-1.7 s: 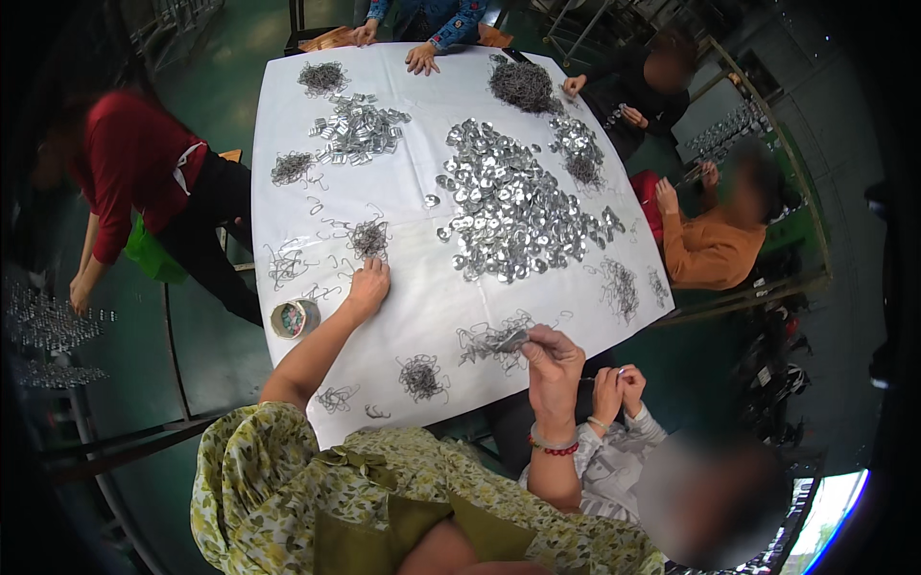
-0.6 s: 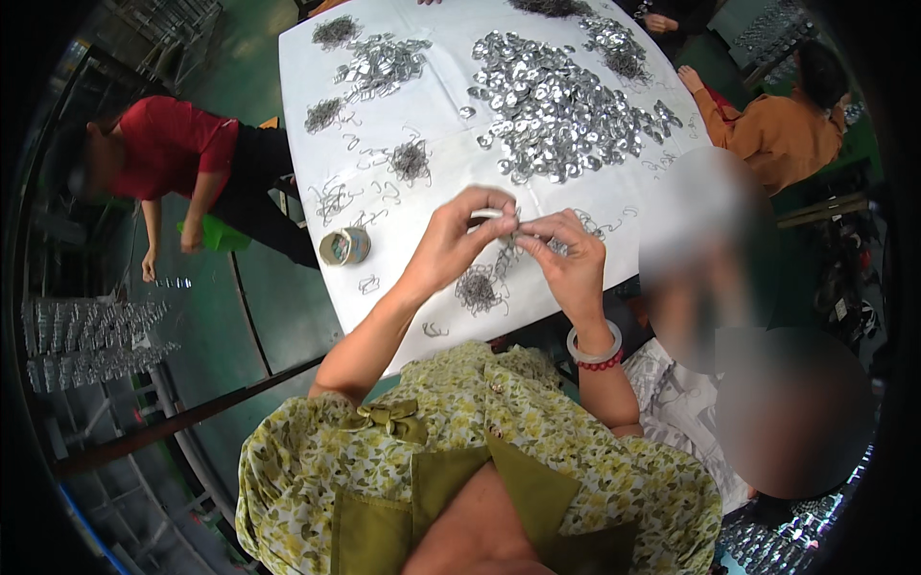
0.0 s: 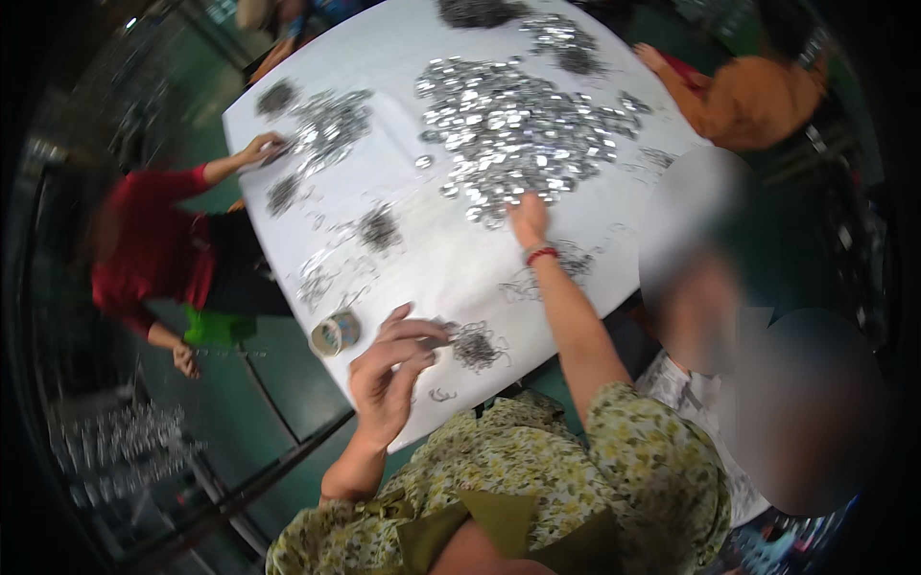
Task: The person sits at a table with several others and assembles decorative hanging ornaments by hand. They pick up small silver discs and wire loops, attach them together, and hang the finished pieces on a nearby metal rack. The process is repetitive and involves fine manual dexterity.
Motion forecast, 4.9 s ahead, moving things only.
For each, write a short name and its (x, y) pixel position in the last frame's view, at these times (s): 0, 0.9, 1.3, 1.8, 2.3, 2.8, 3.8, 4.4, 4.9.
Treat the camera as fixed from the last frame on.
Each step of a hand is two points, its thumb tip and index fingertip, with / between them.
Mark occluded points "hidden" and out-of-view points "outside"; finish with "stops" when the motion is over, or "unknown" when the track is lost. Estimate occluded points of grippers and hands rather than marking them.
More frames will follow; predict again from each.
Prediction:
chain of silver discs and wire hooks: (448, 336) (487, 352) (514, 313) (486, 296) (522, 315) (582, 452) hidden hidden (558, 428)
silver disc: hidden (527, 239) (525, 275) (502, 276) (565, 296) (611, 445) hidden hidden hidden
left hand: (426, 352)/(422, 358) (474, 328)/(479, 319) (509, 318)/(479, 303) (463, 304)/(436, 279) (364, 291)/(366, 290) (490, 333)/(489, 323) (568, 462)/(570, 462) (534, 442)/(541, 439) (562, 434)/(564, 427)
right hand: (508, 206)/(521, 204) (533, 248)/(532, 206) (534, 289)/(537, 252) (517, 274)/(513, 255) (588, 296)/(597, 273) (632, 450)/(652, 425) (587, 334)/(585, 322) (525, 217)/(524, 210) (579, 423)/(585, 395)

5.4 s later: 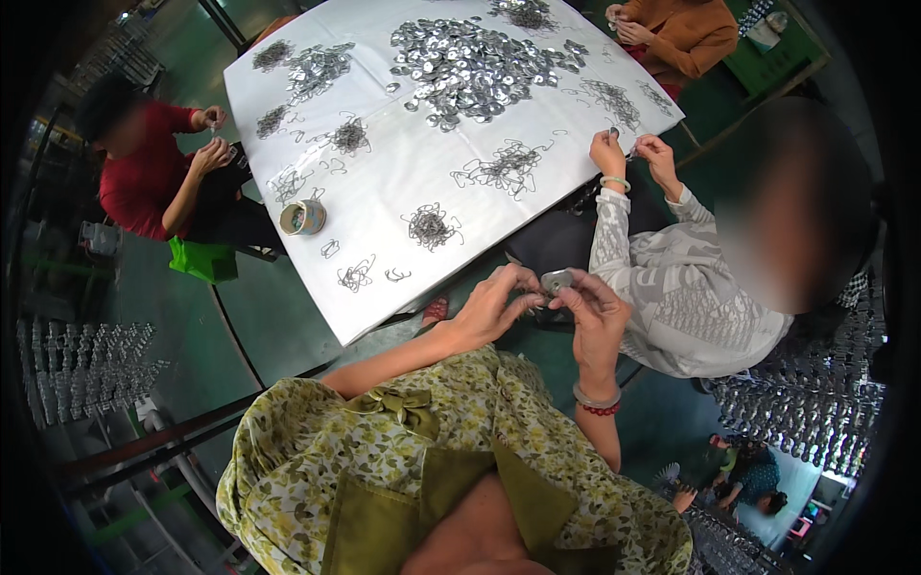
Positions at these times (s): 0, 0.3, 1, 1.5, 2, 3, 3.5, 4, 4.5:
chain of silver discs and wire hooks: (538, 300) (520, 303) (521, 287) (526, 283) (533, 285) (540, 296) (545, 311) (542, 311) (534, 305)
silver disc: (557, 282) (542, 307) (532, 287) (536, 277) (537, 280) (541, 290) (555, 299) (549, 301) hidden
thin wire hook: hidden hidden hidden (500, 239) (537, 263) (551, 283) (557, 293) (541, 294) (549, 278)
left hand: (537, 302)/(534, 281) (468, 204)/(471, 200) (475, 177)/(478, 181) (511, 235)/(508, 236) (533, 260)/(533, 263) (510, 212)/(508, 213) (551, 299)/(552, 293) (536, 310)/(537, 300) (539, 290)/(536, 269)
right hand: (564, 290)/(567, 273) (546, 315)/(552, 300) (541, 299)/(553, 276) (545, 285)/(552, 265) (544, 290)/(550, 271) (542, 298)/(549, 282) (560, 310)/(568, 295) (555, 313)/(563, 293) (547, 293)/(559, 273)

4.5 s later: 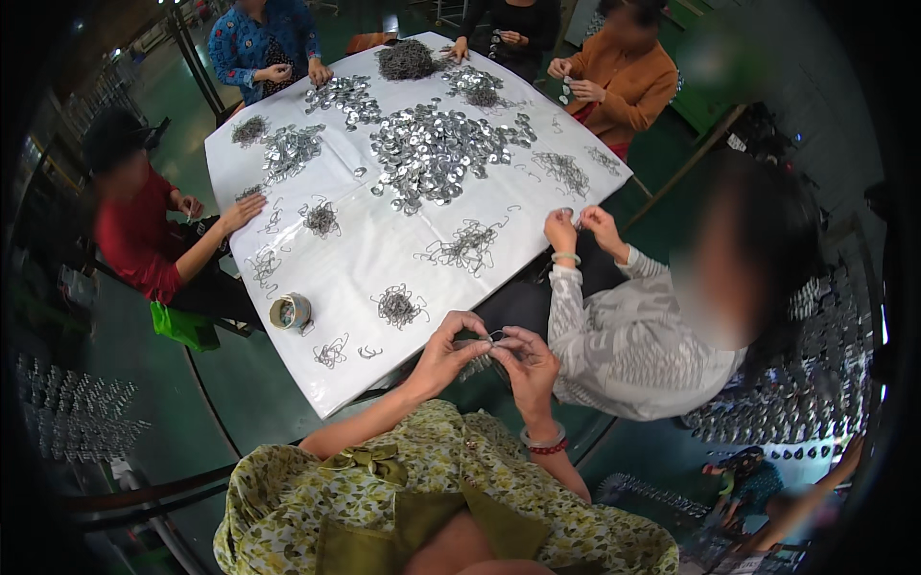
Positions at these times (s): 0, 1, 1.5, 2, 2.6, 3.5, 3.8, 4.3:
chain of silver discs and wire hooks: (484, 359) (469, 342) (503, 339) hidden hidden (496, 360) (482, 359) (460, 341)
silver disc: hidden hidden hidden hidden (473, 205) (502, 341) (499, 338) (473, 336)
left hand: (487, 346)/(483, 328) (471, 344)/(466, 332) (494, 344)/(500, 327) (481, 351)/(488, 344) (457, 378)/(466, 370) (491, 358)/(480, 345) (483, 357)/(470, 341) (460, 349)/(454, 329)
right hand: (494, 348)/(504, 329) (473, 341)/(475, 322) (499, 341)/(511, 326) (521, 306)/(523, 288) (472, 204)/(481, 203) (508, 348)/(508, 334) (506, 344)/(507, 331) (481, 342)/(492, 333)

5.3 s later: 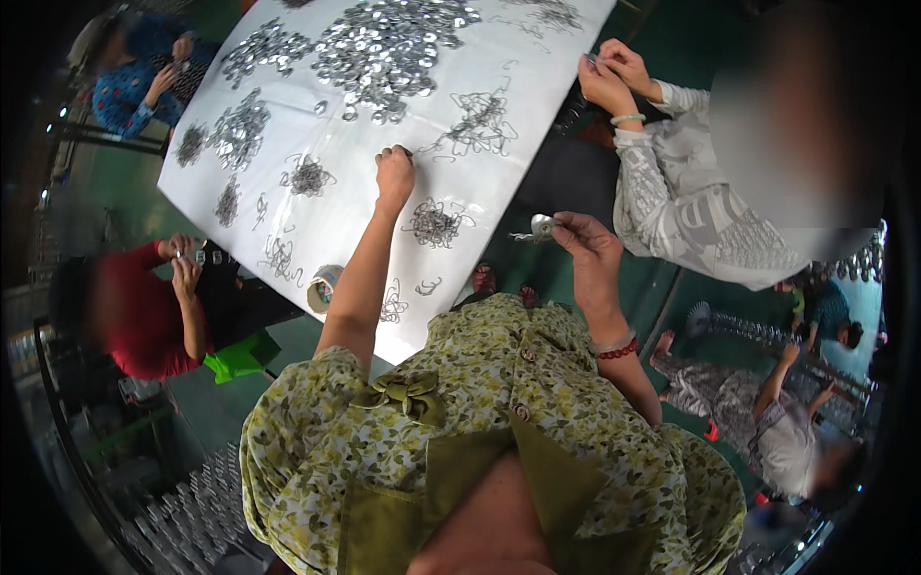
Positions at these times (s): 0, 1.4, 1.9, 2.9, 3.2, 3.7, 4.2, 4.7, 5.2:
chain of silver discs and wire hooks: (535, 230) (517, 232) (523, 234) (536, 236) (543, 238) (548, 253) (554, 250) (578, 252) (574, 244)
silver disc: hidden hidden hidden (540, 203) (557, 215) (560, 248) (561, 247) (580, 246) (578, 236)
left hand: (406, 157)/(404, 156) (526, 233)/(524, 223) (534, 263)/(535, 255) (531, 232)/(526, 219) (545, 241)/(535, 225) (441, 171)/(440, 169) (513, 209)/(512, 207) (563, 256)/(559, 247) (564, 244)/(555, 238)
right hand: (556, 232)/(556, 220) (541, 229)/(540, 222) (421, 116)/(416, 104) (551, 205)/(547, 183) (567, 217)/(564, 200) (571, 254)/(572, 238) (571, 253)/(573, 239) (584, 255)/(589, 241) (585, 245)/(590, 236)

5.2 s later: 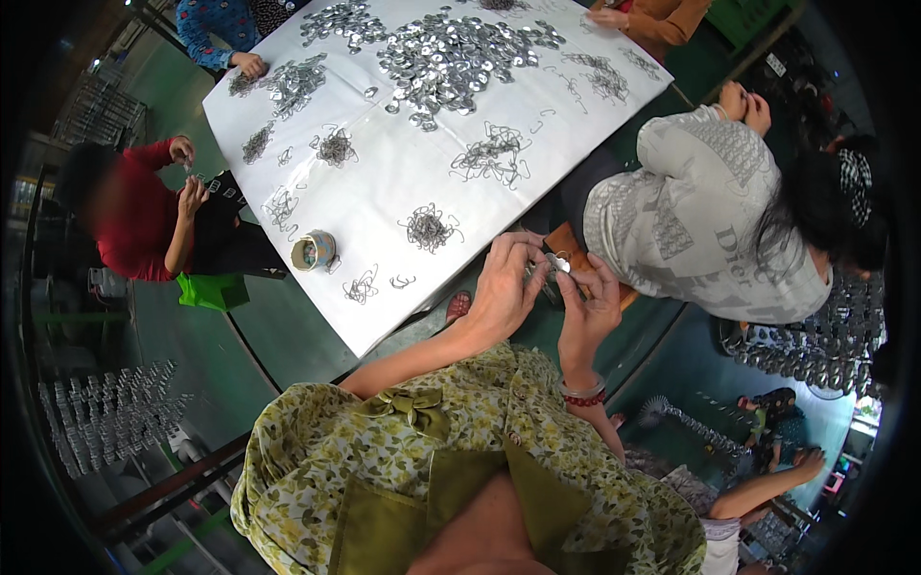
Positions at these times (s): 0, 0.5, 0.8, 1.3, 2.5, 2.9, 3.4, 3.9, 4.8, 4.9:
chain of silver discs and wire hooks: (554, 270) (538, 246) (529, 253) hidden (530, 270) (545, 268) (529, 275) (543, 250) (540, 259) (538, 261)
silver disc: hidden hidden hidden hidden (537, 218) (567, 252) (548, 270) (551, 251) hidden hidden
left hand: (543, 267)/(536, 258) (540, 243)/(539, 225) (529, 243)/(532, 231) (509, 277)/(522, 262) (532, 269)/(535, 252) (551, 275)/(545, 255) (461, 180)/(461, 177) (450, 178)/(448, 177) (542, 249)/(540, 241) (541, 249)/(540, 242)
right hand: (564, 275)/(572, 268) (550, 248)/(571, 223) (541, 245)/(557, 215) (541, 192)/(538, 185) (544, 220)/(540, 200) (574, 258)/(573, 241) (560, 277)/(565, 262) (564, 259)/(568, 245) (557, 259)/(561, 243) (555, 257)/(559, 242)

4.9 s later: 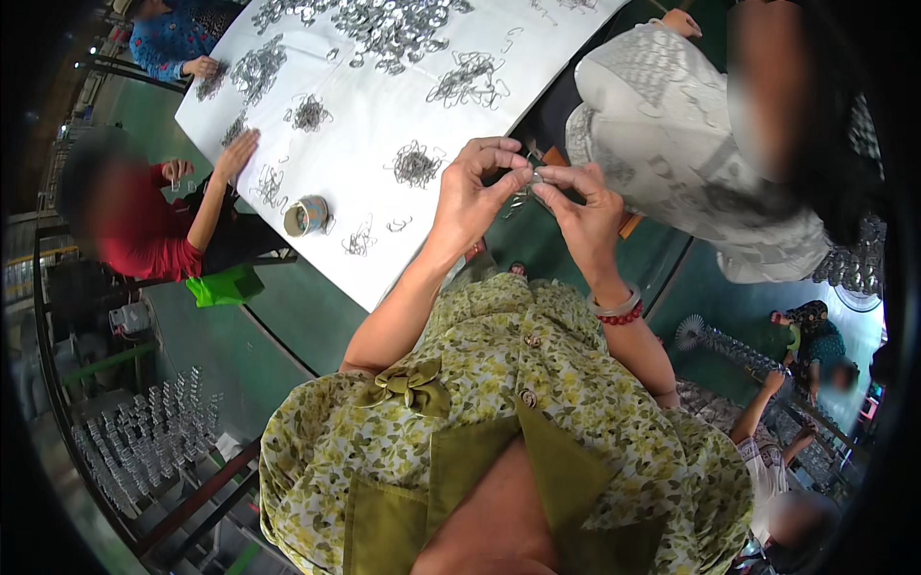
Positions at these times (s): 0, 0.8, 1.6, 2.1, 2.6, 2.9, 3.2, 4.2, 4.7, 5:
chain of silver discs and wire hooks: (524, 188) hidden (506, 197) (524, 196) (514, 217) (502, 195) (527, 189) (543, 154) hidden hidden
silver disc: hidden hidden (513, 148) (524, 160) (569, 204) (575, 197) (580, 192) hidden hidden hidden
left hand: (524, 175)/(523, 167) (520, 241)/(523, 235) (513, 192)/(512, 182) (519, 188)/(505, 180) (373, 113)/(375, 115) (345, 115)/(343, 117) (372, 109)/(371, 105) (533, 152)/(537, 143) (518, 208)/(528, 199) (512, 235)/(520, 226)
right hand: (541, 181)/(543, 165) (439, 59)/(442, 52) (523, 149)/(519, 128) (541, 159)/(534, 144) (570, 198)/(571, 183) (587, 197)/(596, 180) (590, 174)/(597, 164) (555, 154)/(556, 140) (484, 78)/(481, 72) (443, 48)/(453, 40)

